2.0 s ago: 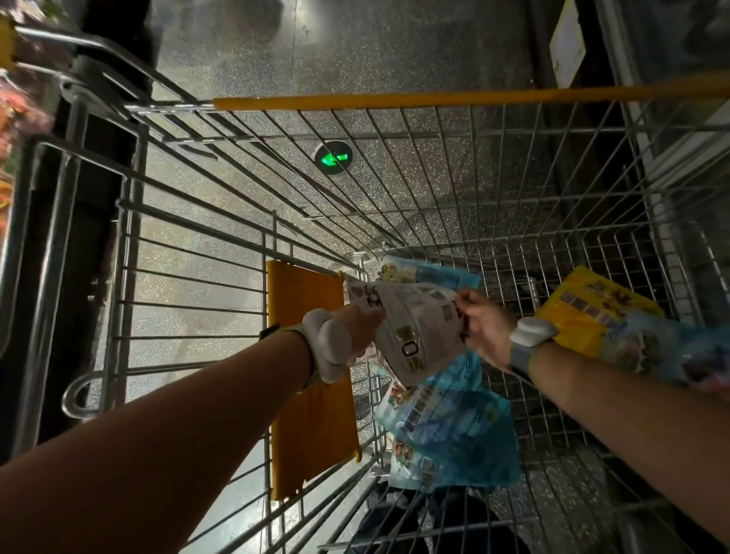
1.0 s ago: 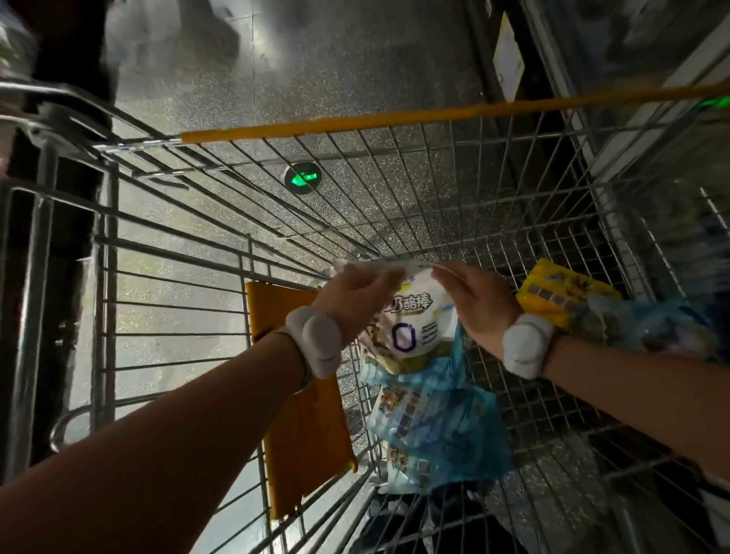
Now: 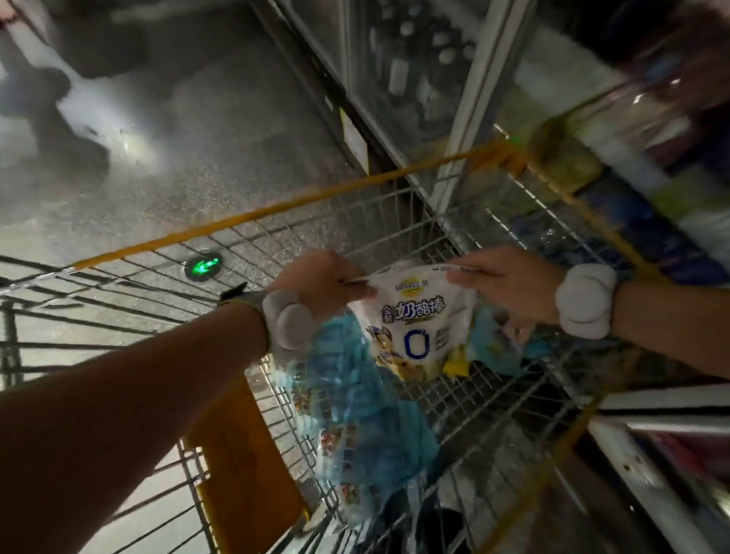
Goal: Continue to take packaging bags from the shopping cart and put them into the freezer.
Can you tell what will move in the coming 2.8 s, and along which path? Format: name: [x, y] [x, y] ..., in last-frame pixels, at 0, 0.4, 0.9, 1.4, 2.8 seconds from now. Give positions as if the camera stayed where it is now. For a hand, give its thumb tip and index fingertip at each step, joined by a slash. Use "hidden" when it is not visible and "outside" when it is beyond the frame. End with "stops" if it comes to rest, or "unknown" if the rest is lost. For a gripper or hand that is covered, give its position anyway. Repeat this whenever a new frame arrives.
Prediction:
white and gold cheese stick pouches: [416, 322] [550, 316] outside hidden outside
left hand: [376, 284]/[364, 287] [492, 245]/[464, 253] outside unknown
right hand: [447, 273]/[434, 266] [631, 244]/[596, 241] outside unknown

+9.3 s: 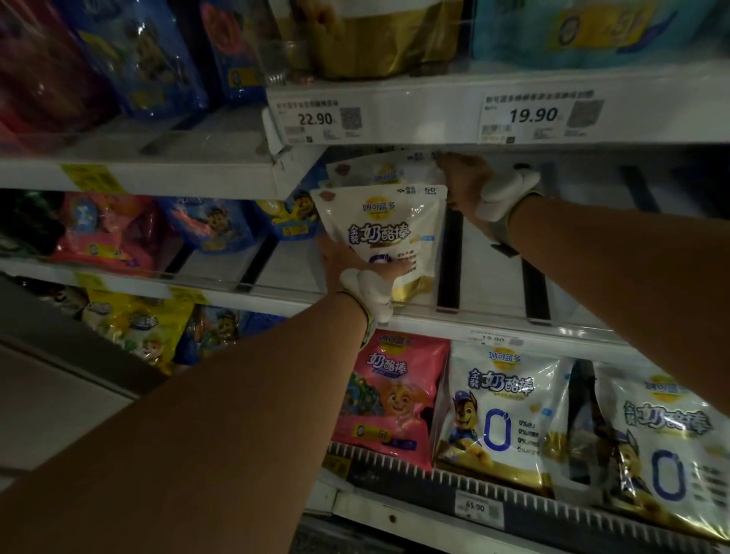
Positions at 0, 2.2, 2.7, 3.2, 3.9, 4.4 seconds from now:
white and gold cheese stick pouches: [384, 234] [382, 240] [376, 249] [376, 249] hidden hidden
left hand: [404, 261]/[343, 232] [417, 283]/[325, 256] [422, 362]/[365, 342] [251, 532]/[258, 523] outside outside
right hand: [438, 164]/[434, 166] [474, 202]/[475, 189] [497, 318]/[490, 294] outside outside outside

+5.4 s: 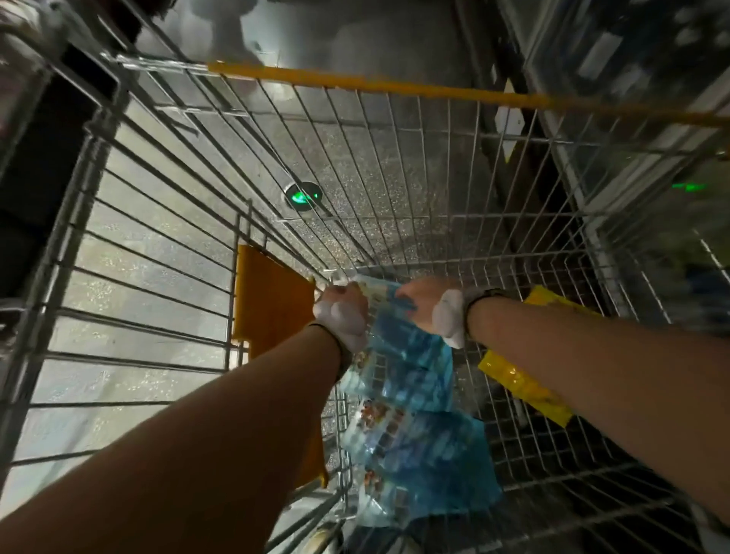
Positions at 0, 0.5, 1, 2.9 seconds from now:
light blue cheese stick pouch: [394, 314] [408, 316] [424, 318] [371, 257]
light blue cheese stick pouch: [399, 375] [399, 375] [399, 375] [430, 366]

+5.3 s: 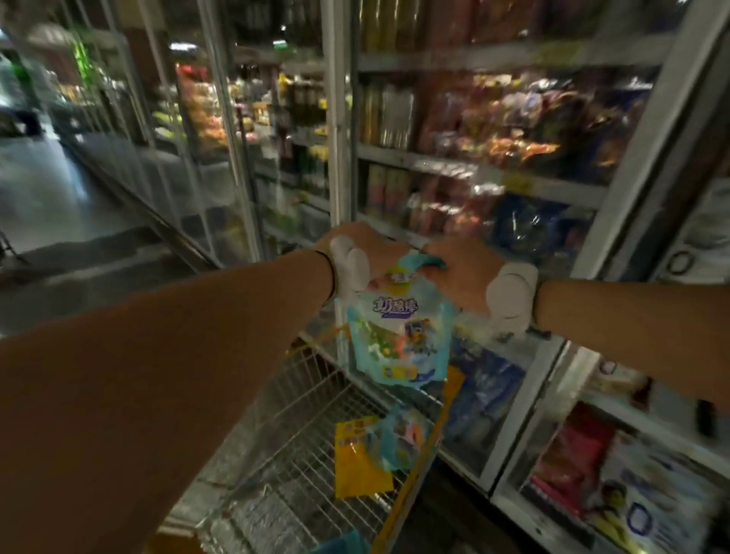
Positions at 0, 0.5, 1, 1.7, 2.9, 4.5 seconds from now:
light blue cheese stick pouch: [399, 329] [625, 208] outside outside [710, 403] [697, 382]
light blue cheese stick pouch: [401, 322] [628, 198] outside outside [709, 399] [698, 378]
left hand: [401, 247]/[384, 269] [606, 115]/[584, 109] outside outside [726, 422]/[679, 381] [689, 396]/[652, 362]
right hand: [418, 262]/[425, 268] [697, 111]/[687, 104] outside outside [729, 369]/[724, 370] [711, 371]/[714, 347]

